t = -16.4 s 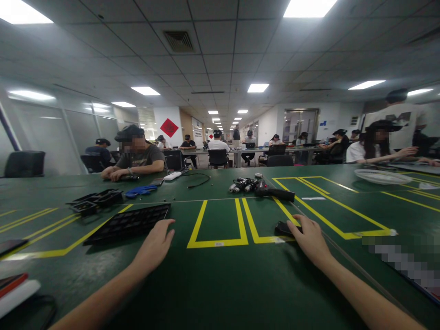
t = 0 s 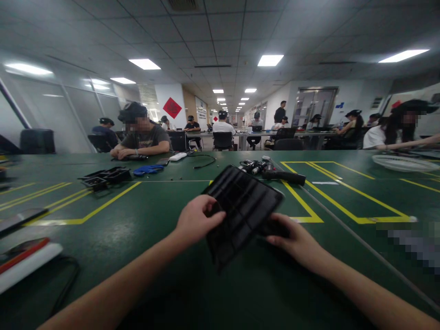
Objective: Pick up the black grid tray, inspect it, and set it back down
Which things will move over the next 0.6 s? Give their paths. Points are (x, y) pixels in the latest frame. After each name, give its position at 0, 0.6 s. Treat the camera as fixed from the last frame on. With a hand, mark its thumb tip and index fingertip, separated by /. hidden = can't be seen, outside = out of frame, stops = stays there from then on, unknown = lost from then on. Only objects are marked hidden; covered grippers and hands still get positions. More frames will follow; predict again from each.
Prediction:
black grid tray: (239, 213) (141, 200)
left hand: (219, 213)/(213, 208) (149, 198)/(141, 204)

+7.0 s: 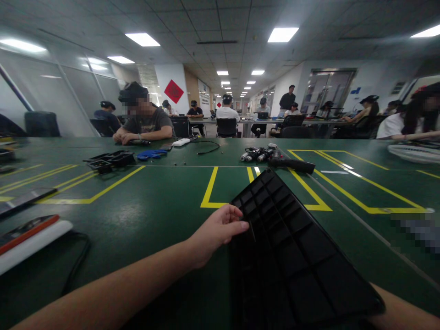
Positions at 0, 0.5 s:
black grid tray: (292, 257) (248, 200)
left hand: (248, 228)/(243, 220) (229, 199)/(220, 192)

